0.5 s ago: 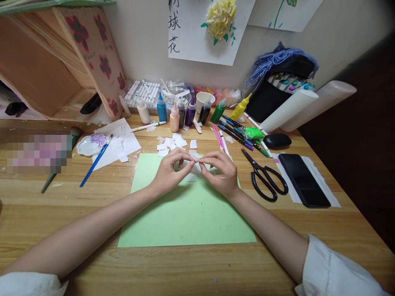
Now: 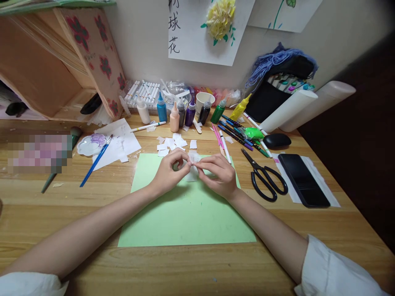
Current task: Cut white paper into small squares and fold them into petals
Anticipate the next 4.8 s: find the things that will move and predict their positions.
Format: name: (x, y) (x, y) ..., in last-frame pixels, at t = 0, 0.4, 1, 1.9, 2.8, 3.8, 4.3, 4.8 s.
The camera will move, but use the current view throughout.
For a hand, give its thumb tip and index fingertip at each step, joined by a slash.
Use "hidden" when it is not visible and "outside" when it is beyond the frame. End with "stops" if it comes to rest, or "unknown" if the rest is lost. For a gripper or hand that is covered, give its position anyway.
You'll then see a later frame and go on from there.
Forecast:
left hand: (193, 162)/(190, 166) (194, 164)/(193, 168) (197, 167)/(195, 168) (177, 154)/(177, 149) (188, 156)/(188, 156) (194, 161)/(193, 163) (195, 162)/(194, 164) (193, 165)/(193, 166)

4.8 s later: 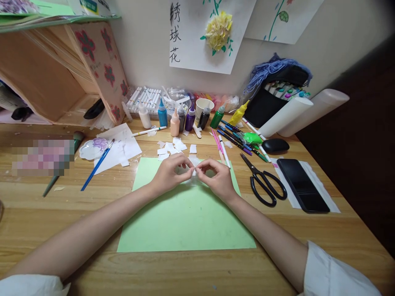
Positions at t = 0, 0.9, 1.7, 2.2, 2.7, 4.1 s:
left hand: (193, 169)/(193, 170) (196, 174)/(195, 168) (195, 171)/(195, 170) (195, 169)/(195, 169) (194, 168)/(195, 169) (186, 165)/(186, 168)
right hand: (197, 170)/(197, 170) (201, 166)/(202, 167) (198, 169)/(198, 169) (198, 169)/(198, 167) (198, 169)/(199, 167) (204, 163)/(205, 164)

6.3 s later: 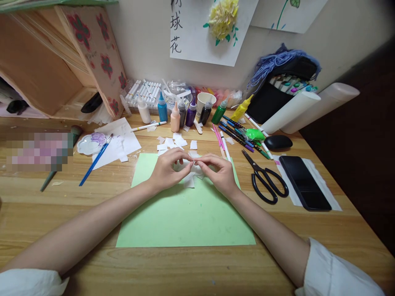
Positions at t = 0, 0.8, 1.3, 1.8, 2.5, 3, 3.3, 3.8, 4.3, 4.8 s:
small white tissue paper square: (195, 165) (196, 165) (195, 166) (193, 166) (195, 166) (197, 165) (196, 166) (196, 165) (197, 161) (187, 167)
left hand: (192, 164)/(194, 163) (194, 164)/(194, 163) (193, 164)/(194, 164) (193, 163)/(192, 164) (193, 166)/(193, 167) (191, 165)/(191, 165) (191, 164)/(190, 164) (191, 164)/(189, 167) (183, 161)/(181, 165) (175, 155)/(174, 147)
right hand: (199, 164)/(193, 161) (199, 164)/(193, 161) (199, 165)/(193, 161) (198, 165)/(191, 163) (198, 165)/(195, 166) (202, 161)/(202, 161) (203, 158)/(204, 160) (202, 160)/(201, 161) (209, 154)/(209, 157) (189, 180)/(189, 173)

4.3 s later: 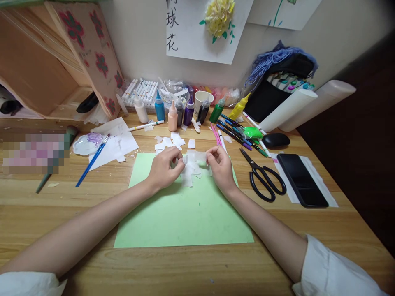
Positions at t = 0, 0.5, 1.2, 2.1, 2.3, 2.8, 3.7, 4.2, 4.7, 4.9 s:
small white tissue paper square: (195, 160) (184, 166) (192, 168) (196, 163) (195, 162) (194, 164) (191, 159) (193, 163) stops
left hand: (181, 160)/(179, 165) (173, 154)/(171, 146) (189, 162)/(188, 168) (192, 167)/(191, 170) (192, 168)/(188, 170) (190, 163)/(188, 165) (187, 155)/(188, 156) (191, 160)/(191, 161) (187, 158)/(186, 160) (190, 162)/(192, 163)
right hand: (206, 153)/(207, 156) (187, 180)/(187, 173) (195, 165)/(196, 165) (197, 164)/(198, 155) (195, 166)/(196, 160) (199, 162)/(194, 160) (196, 162)/(191, 156) (196, 160)/(195, 161) stops

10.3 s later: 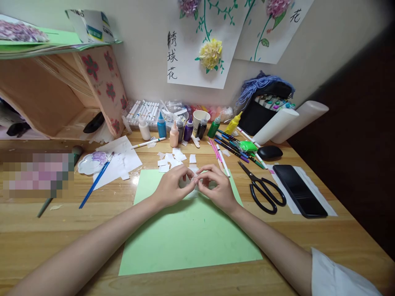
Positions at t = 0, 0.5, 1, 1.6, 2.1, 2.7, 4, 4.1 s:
left hand: (197, 180)/(194, 180) (192, 179)/(193, 180) (192, 177)/(191, 179) (194, 177)/(190, 183) (194, 178)/(190, 185) (192, 175)/(188, 181) (172, 165)/(172, 168) (171, 166)/(171, 168)
right hand: (198, 182)/(195, 181) (201, 175)/(200, 176) (205, 171)/(204, 172) (196, 181)/(199, 178) (199, 177)/(202, 182) (197, 179)/(202, 182) (196, 180)/(201, 186) (198, 178)/(200, 185)

